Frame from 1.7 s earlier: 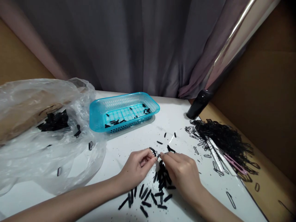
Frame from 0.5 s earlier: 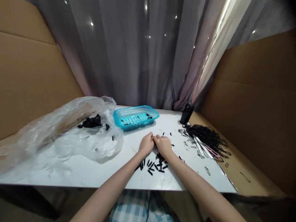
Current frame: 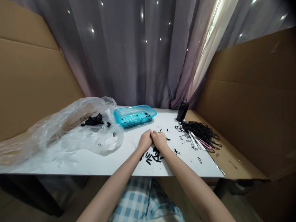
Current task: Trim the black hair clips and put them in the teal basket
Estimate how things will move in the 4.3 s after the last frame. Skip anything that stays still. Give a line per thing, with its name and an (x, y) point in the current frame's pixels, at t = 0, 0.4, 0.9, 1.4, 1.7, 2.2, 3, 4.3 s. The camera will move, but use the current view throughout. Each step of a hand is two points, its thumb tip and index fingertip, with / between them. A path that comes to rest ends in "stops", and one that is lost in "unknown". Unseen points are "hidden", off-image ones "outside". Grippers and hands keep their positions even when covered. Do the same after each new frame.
metal tweezers: hidden hidden (157, 134) (159, 133) (160, 134) (171, 124) (162, 133) (161, 134)
right hand: (151, 139)/(152, 134) (154, 137)/(156, 133) (154, 132)/(155, 134) (155, 132)/(155, 132) (155, 132)/(155, 133) (166, 123)/(167, 126) (157, 133)/(156, 134) (159, 134)/(157, 134)

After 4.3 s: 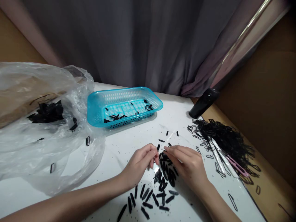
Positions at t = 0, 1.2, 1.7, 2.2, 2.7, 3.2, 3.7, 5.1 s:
metal tweezers: (172, 154) hidden hidden hidden hidden hidden hidden (169, 161)
black hair clip: (158, 147) (158, 149) (162, 153) (160, 150) (159, 150) (161, 153) (159, 152) (158, 153)
left hand: (157, 149)/(158, 160) (160, 150)/(161, 161) (164, 159)/(165, 172) (161, 153)/(162, 166) (160, 153)/(158, 167) (160, 155)/(157, 171) (159, 153)/(153, 168) (158, 155)/(150, 165)
right hand: (168, 153)/(164, 153) (170, 155)/(163, 155) (174, 150)/(167, 151) (173, 153)/(166, 153) (172, 153)/(167, 153) (175, 151)/(169, 149) (171, 154)/(165, 154) (169, 157)/(161, 157)

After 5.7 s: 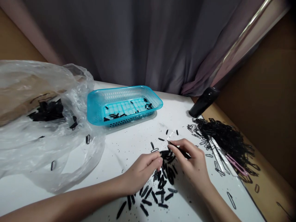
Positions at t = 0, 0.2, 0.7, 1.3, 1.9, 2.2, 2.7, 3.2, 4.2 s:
metal tweezers: (179, 149) (178, 151) (178, 152) (174, 156) (167, 158) (167, 158) (171, 156) (165, 175) (190, 142)
left hand: (162, 157)/(156, 170) (161, 154)/(158, 166) (161, 155)/(158, 166) (163, 159)/(158, 170) (159, 153)/(154, 165) (157, 148)/(153, 161) (157, 145)/(155, 159) (157, 146)/(152, 164) (161, 156)/(159, 170)
right hand: (172, 147)/(170, 148) (167, 148)/(167, 150) (164, 151)/(164, 153) (164, 154)/(165, 157) (162, 160)/(160, 163) (159, 165)/(157, 168) (166, 154)/(161, 151) (162, 160)/(156, 156) (180, 142)/(178, 144)

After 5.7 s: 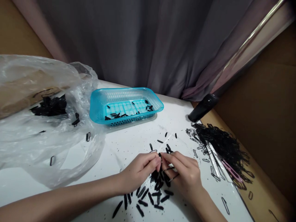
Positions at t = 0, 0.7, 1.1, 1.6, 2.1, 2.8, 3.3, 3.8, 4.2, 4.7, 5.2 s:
metal tweezers: (170, 168) (190, 147) (176, 156) (171, 179) (170, 166) (173, 161) (183, 155) (186, 193) (180, 195) (190, 151) (186, 162)
left hand: (160, 157)/(156, 172) (166, 172)/(159, 186) (160, 153)/(158, 168) (162, 153)/(156, 170) (161, 159)/(152, 173) (162, 175)/(149, 185) (161, 175)/(156, 193) (158, 163)/(156, 183) (159, 163)/(157, 183) (165, 188)/(151, 202) (160, 165)/(159, 185)
right hand: (166, 161)/(160, 157) (180, 147)/(175, 147) (170, 156)/(165, 153) (169, 160)/(159, 156) (163, 162)/(160, 160) (172, 154)/(169, 155) (171, 152)/(170, 156) (169, 167)/(162, 161) (168, 169)/(159, 163) (178, 150)/(175, 153) (172, 160)/(167, 159)

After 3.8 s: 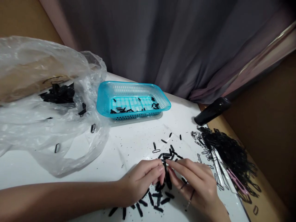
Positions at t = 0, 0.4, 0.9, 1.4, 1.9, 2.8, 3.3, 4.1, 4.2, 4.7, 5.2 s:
metal tweezers: (190, 200) (184, 201) (197, 156) (193, 167) (191, 196) (180, 174) (181, 154) (173, 153) stops
pink-handled snips: (238, 182) (238, 182) (238, 182) (238, 182) (238, 182) (238, 182) (238, 182) (238, 182) (237, 180) (231, 170) (243, 184)
left hand: (163, 164)/(158, 184) (164, 164)/(159, 184) (169, 191)/(153, 204) (164, 166)/(161, 187) (164, 164)/(160, 184) (168, 185)/(160, 200) (166, 167)/(164, 184) (169, 169)/(164, 184) (169, 170)/(163, 184) (168, 169)/(163, 183) (167, 168)/(160, 178)
right hand: (174, 170)/(167, 163) (172, 171)/(164, 165) (185, 153)/(181, 156) (177, 163)/(173, 161) (175, 170)/(165, 164) (174, 161)/(169, 161) (172, 153)/(172, 151) (185, 148)/(184, 146) (209, 153)/(206, 153) (225, 169)/(227, 167) (241, 181)/(237, 180)

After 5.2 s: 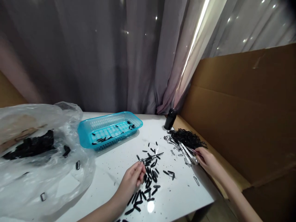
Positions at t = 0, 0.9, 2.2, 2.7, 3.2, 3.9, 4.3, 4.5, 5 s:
pink-handled snips: (195, 154) (151, 106) (151, 112) stops
black hair clip: hidden (132, 104) (137, 110) stops
left hand: (145, 161)/(145, 174) (132, 103)/(130, 120) (136, 110)/(133, 123) (136, 109)/(133, 123) (136, 109)/(131, 122) (136, 108)/(132, 121) (136, 108)/(132, 123) (137, 108)/(131, 122) (138, 107)/(132, 120)
right hand: (195, 153)/(194, 155) (150, 114)/(142, 105) (151, 122)/(149, 111) stops

